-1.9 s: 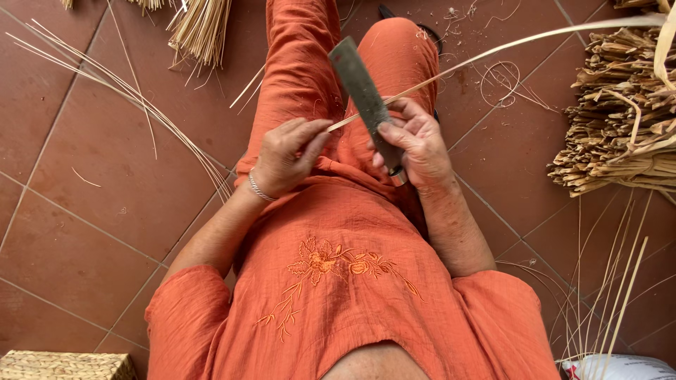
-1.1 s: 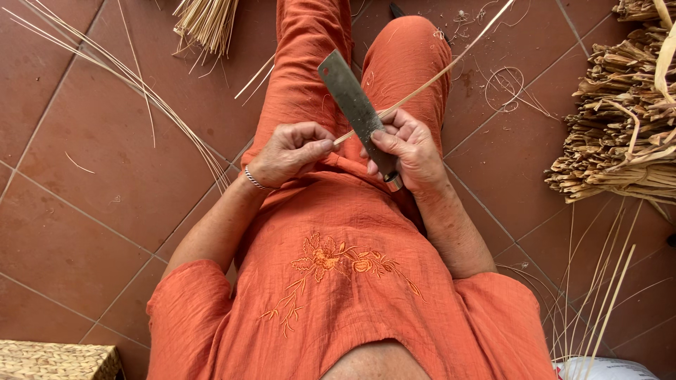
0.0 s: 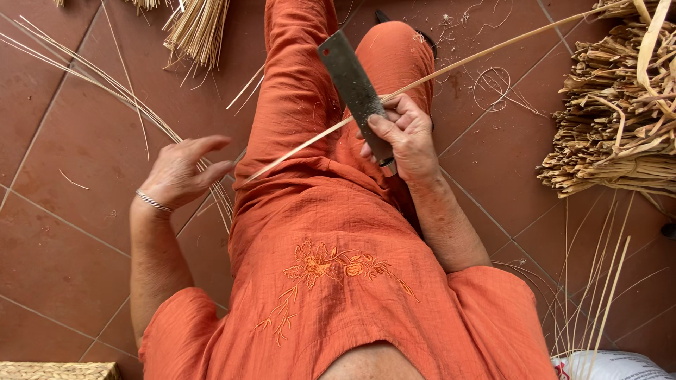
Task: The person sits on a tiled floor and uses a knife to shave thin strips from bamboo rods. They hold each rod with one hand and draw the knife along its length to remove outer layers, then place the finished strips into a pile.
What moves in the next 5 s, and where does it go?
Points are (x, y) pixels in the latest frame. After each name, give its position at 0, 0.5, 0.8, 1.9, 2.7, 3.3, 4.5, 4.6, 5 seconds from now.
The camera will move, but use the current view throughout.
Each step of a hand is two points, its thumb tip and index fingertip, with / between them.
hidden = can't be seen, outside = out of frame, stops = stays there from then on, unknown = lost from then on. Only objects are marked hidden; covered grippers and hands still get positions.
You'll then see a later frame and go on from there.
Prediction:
cleaver knife with wooden handle: (368, 112) (362, 113) (381, 108) (399, 101) (367, 124) (455, 87) (438, 31) (433, 26) (419, 48)
thin bamboo strip: (414, 84) (399, 87) (354, 118) (311, 147) (292, 143) (219, 119) (158, 131) (158, 131) hidden
thin bamboo strip: (247, 85) (247, 85) (247, 85) (247, 85) (247, 85) (247, 85) (247, 85) (247, 85) (238, 51)
left hand: (231, 165)/(225, 142) (324, 146)/(327, 148) (280, 165)/(286, 162) (277, 171)/(282, 167) (265, 164)/(269, 160) (214, 135)/(219, 135) (154, 58)/(155, 56) (201, 54)/(197, 49) (210, 63)/(212, 62)
right hand: (376, 115)/(377, 107) (370, 120)/(370, 112) (387, 110)/(388, 101) (405, 103)/(406, 97) (375, 134)/(393, 75) (459, 84)/(473, 55) (444, 6)/outside (438, 9)/outside (426, 19)/outside

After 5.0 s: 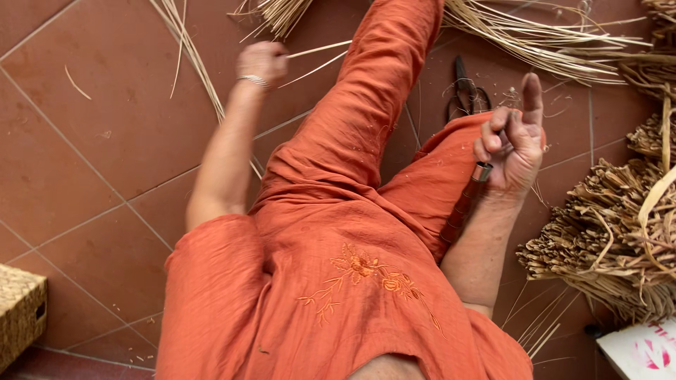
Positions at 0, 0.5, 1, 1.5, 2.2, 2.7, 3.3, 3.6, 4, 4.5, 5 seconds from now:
cleaver knife with wooden handle: (502, 135) (484, 113) (405, 159) (390, 157) (446, 145) (411, 151) (424, 150) (439, 147) (454, 149) (402, 159) (437, 151)
thin bamboo strip: (319, 49) (378, 63) (479, 87) (480, 96) (479, 129) (464, 119) (455, 136) (452, 138) (420, 146) (413, 143) (388, 154)
left hand: (288, 50)/(289, 48) (35, 70)/(38, 69) (374, 154)/(380, 148) (371, 163)/(379, 156) (309, 175)/(314, 169) (354, 161)/(363, 152) (346, 172)/(352, 169) (318, 173)/(325, 170) (280, 171)/(286, 169) (373, 164)/(379, 158) (335, 171)/(337, 168)
right hand: (521, 116)/(534, 83) (499, 100)/(500, 67) (414, 173)/(414, 126) (397, 166)/(398, 147) (452, 154)/(460, 141) (416, 158)/(424, 145) (428, 162)/(438, 149) (444, 159)/(452, 147) (457, 158)/(467, 147) (407, 166)/(413, 151) (437, 163)/(447, 152)

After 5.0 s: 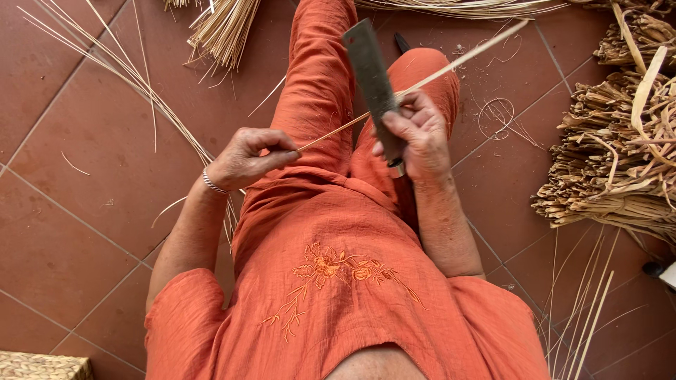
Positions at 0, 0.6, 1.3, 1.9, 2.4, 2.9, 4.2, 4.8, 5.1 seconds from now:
cleaver knife with wooden handle: (382, 106) (423, 96) (403, 111) (425, 99) (356, 133) (354, 133) (362, 125) (389, 113) (399, 108)
thin bamboo strip: (343, 128) (296, 146) (313, 110) (379, 102) (405, 90) (401, 97) (345, 131) (298, 153) (269, 160)
left hand: (296, 158)/(298, 155) (255, 168)/(260, 165) (290, 131)/(296, 127) (301, 139)/(306, 137) (321, 140)/(330, 139) (325, 144)/(335, 143) (319, 148)/(327, 141) (296, 157)/(298, 155) (274, 164)/(276, 159)
right hand: (386, 117)/(392, 104) (427, 99)/(436, 91) (412, 117)/(409, 89) (430, 100)/(431, 87) (365, 137)/(359, 110) (361, 139)/(360, 123) (371, 131)/(373, 117) (395, 120)/(400, 104) (405, 117)/(411, 100)

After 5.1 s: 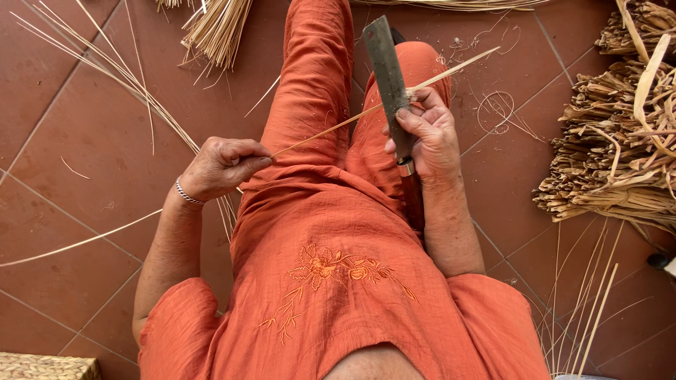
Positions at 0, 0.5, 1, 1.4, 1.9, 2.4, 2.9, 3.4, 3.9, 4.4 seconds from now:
cleaver knife with wooden handle: (395, 103) (477, 89) (447, 92) (351, 108) (365, 98) (337, 123) (359, 113) (378, 101) (360, 110) (405, 95)
thin bamboo strip: (264, 159) (228, 161) outside (309, 90) (374, 82) (356, 99) (344, 121) (311, 138) (293, 154) (265, 169)
left hand: (270, 163)/(272, 158) (229, 162)/(231, 157) outside (274, 96)/(276, 94) (313, 137)/(316, 129) (325, 125)/(334, 115) (296, 158)/(302, 157) (253, 170)/(262, 165) (300, 155)/(299, 154) (272, 168)/(271, 168)
right hand: (401, 112)/(407, 95) (486, 83)/(490, 75) (456, 90)/(449, 71) (361, 114)/(352, 79) (373, 104)/(368, 81) (347, 126)/(343, 106) (371, 115)/(373, 104) (387, 106)/(391, 95) (371, 116)/(374, 105) (410, 102)/(417, 89)

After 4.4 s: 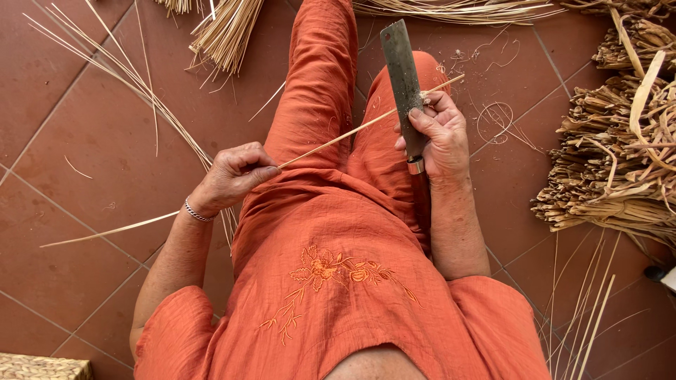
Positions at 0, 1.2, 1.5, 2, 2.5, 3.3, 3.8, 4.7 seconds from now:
cleaver knife with wooden handle: (409, 103) (346, 132) (343, 133) (380, 117) (405, 104) (468, 64) (464, 66) (424, 55)
thin bamboo strip: (269, 172) (368, 111) (368, 112) (319, 152) (296, 162) (151, 122) (139, 107) hidden
left hand: (276, 172)/(275, 172) (324, 144)/(332, 139) (325, 145)/(334, 140) (289, 168)/(296, 165) (269, 178)/(276, 175) (152, 120)/(154, 121) (137, 106)/(125, 101) unknown
right hand: (414, 110)/(420, 98) (356, 138)/(354, 121) (354, 139)/(354, 124) (388, 126)/(394, 110) (411, 112)/(417, 97) (476, 66)/(473, 59) (473, 51)/(464, 45) (431, 55)/(427, 41)

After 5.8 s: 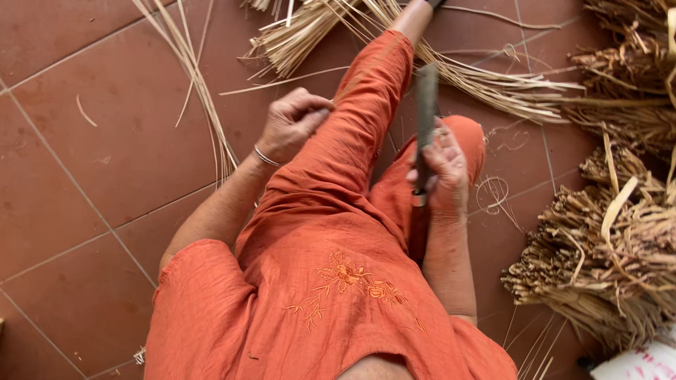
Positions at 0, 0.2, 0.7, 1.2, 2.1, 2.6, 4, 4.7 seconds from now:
cleaver knife with wooden handle: (425, 142) (393, 162) (476, 165) (413, 167) (412, 166) (438, 164) (396, 171) (424, 167)
thin bamboo strip: (364, 69) (498, 98) (508, 150) (463, 131) (464, 149) (454, 157) (442, 155) (424, 163)
left hand: (325, 112)/(330, 108) (371, 149)/(377, 143) (333, 163)/(336, 161) (353, 166)/(355, 165) (329, 182)/(333, 180) (293, 183)/(298, 180) (344, 185)/(346, 183) (291, 184)/(296, 183)
right hand: (429, 148)/(432, 121) (400, 169)/(406, 135) (479, 171)/(495, 147) (423, 175)/(426, 150) (417, 175)/(423, 163) (443, 171)/(452, 161) (401, 178)/(407, 165) (427, 173)/(435, 163)

